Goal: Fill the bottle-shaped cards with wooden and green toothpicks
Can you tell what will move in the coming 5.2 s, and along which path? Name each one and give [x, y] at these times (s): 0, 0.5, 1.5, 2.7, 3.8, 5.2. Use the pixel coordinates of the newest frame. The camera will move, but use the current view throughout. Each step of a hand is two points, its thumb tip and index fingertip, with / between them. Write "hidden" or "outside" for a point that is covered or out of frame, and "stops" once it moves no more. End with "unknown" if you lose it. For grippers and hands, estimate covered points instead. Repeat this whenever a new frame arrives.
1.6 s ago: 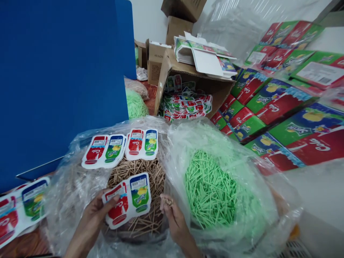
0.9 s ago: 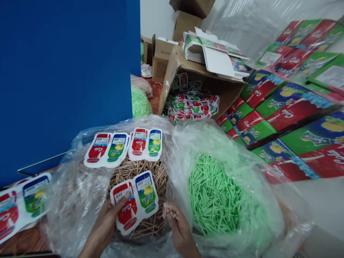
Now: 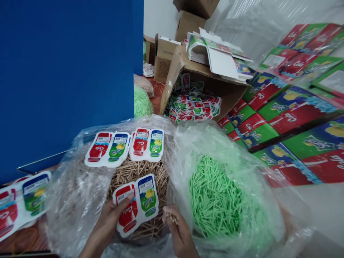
red and green bottle-shaped card: [137, 204] [144, 214] [152, 217] [154, 217] [174, 223] hidden
bunch of wooden toothpicks: [171, 217] [172, 213] [169, 196] hidden hidden hidden
left hand: [136, 195]/[136, 194] [144, 198]/[141, 203] [158, 214]/[153, 221] [147, 203]/[150, 210] [180, 220]/[173, 219] unknown
right hand: [170, 220]/[162, 211] [172, 219]/[163, 209] [168, 192]/[161, 195] [166, 215]/[163, 202] [221, 220]/[208, 199] [224, 199]/[217, 194]

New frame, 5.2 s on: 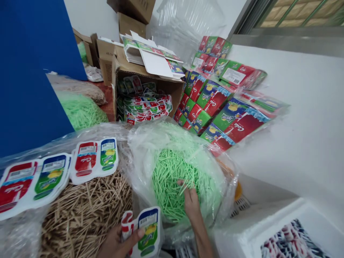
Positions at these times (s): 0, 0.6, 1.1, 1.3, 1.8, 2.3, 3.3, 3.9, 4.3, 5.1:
red and green bottle-shaped card: hidden [167, 218] [175, 227] [176, 233] [177, 238] [176, 230] [175, 226] [183, 224] [154, 206] [93, 242]
bunch of green toothpicks: [184, 186] [183, 186] [185, 181] [184, 183] [180, 185] [178, 189] [180, 188] [178, 192] [176, 195] [140, 219]
right hand: [184, 185]/[179, 183] [182, 180]/[180, 178] [187, 175]/[185, 171] [186, 179]/[182, 174] [181, 179]/[178, 177] [175, 189]/[171, 187] [177, 193]/[172, 190] [172, 219]/[176, 203] [175, 199]/[171, 194] [134, 222]/[126, 222]

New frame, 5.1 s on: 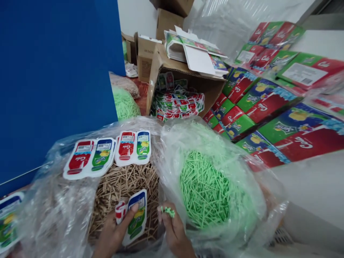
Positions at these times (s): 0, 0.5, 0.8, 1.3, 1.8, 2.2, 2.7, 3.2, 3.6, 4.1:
red and green bottle-shaped card: [131, 216] [130, 222] [134, 224] [149, 219] [147, 217] [149, 217] [152, 220] [156, 217] [163, 215] [165, 220]
bunch of green toothpicks: [169, 211] [168, 210] [169, 209] [180, 201] [201, 198] [206, 203] [206, 203] [225, 197] [197, 203] [188, 208]
left hand: [139, 205]/[136, 208] [138, 210]/[137, 208] [141, 211]/[139, 213] [151, 216]/[145, 227] [149, 211]/[144, 221] [152, 207]/[152, 211] [154, 213]/[153, 219] [159, 217]/[153, 223] [163, 215]/[158, 225] [164, 220]/[160, 229]
right hand: [164, 213]/[156, 210] [164, 211]/[157, 208] [165, 211]/[158, 208] [174, 201]/[166, 207] [196, 196]/[189, 197] [202, 203]/[193, 199] [201, 201]/[192, 199] [217, 194]/[212, 194] [193, 199]/[184, 198] [184, 205]/[175, 202]

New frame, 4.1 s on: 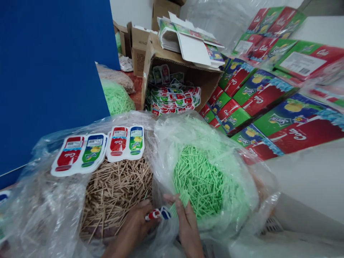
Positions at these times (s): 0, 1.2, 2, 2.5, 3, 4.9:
red and green bottle-shaped card: [158, 214] [131, 236] [135, 236] [129, 226] [127, 195] outside
left hand: [157, 214]/[153, 223] [135, 239]/[136, 233] [138, 239]/[140, 233] [125, 231]/[127, 228] [104, 203]/[113, 190] unknown
right hand: [177, 199]/[168, 197] [152, 202]/[147, 195] [155, 222]/[154, 227] unknown

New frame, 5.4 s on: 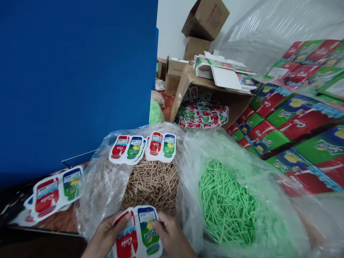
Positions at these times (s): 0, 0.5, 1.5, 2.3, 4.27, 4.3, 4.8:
red and green bottle-shaped card: [138, 234] [151, 248] outside [153, 229] [165, 219] [165, 219] [168, 222]
bunch of wooden toothpicks: hidden hidden hidden [173, 194] [187, 187] [187, 187] [197, 192]
left hand: [135, 213]/[134, 219] [150, 225]/[146, 241] [169, 252]/[170, 255] [149, 204]/[153, 212] [161, 203]/[163, 210] [161, 203]/[163, 210] [170, 210]/[164, 216]
right hand: [152, 218]/[148, 226] [193, 217]/[184, 217] [177, 209]/[169, 198] [172, 195]/[167, 201] [189, 178]/[185, 180] [189, 178]/[186, 180] [200, 187]/[194, 192]

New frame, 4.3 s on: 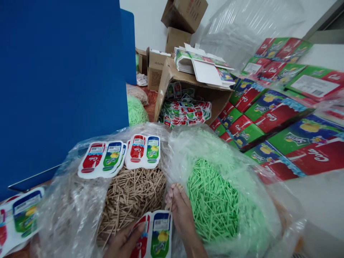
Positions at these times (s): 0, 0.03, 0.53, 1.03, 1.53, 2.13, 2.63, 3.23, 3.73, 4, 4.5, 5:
red and green bottle-shaped card: [150, 235] [151, 235] [155, 237] [152, 237] [150, 236] [151, 226] [135, 213] [145, 232] [144, 241] [144, 246] [140, 252] [148, 246]
bunch of wooden toothpicks: [172, 196] [172, 197] [183, 203] [175, 223] [163, 207] hidden hidden hidden hidden hidden hidden hidden
left hand: [144, 220]/[149, 225] [144, 220]/[149, 225] [156, 224]/[150, 231] [157, 220]/[151, 227] [155, 227]/[159, 215] [148, 222]/[158, 215] [121, 212]/[129, 204] [130, 244]/[145, 223] outside/[141, 239] outside/[143, 236] outside/[156, 237] [145, 256]/[158, 233]
right hand: [174, 187]/[171, 188] [174, 187]/[171, 187] [185, 198]/[179, 203] [170, 219]/[159, 222] [160, 207]/[150, 208] [161, 230]/[154, 212] [155, 245]/[151, 245] [158, 250]/[144, 238] [165, 238]/[155, 237] [178, 219]/[174, 216] unknown

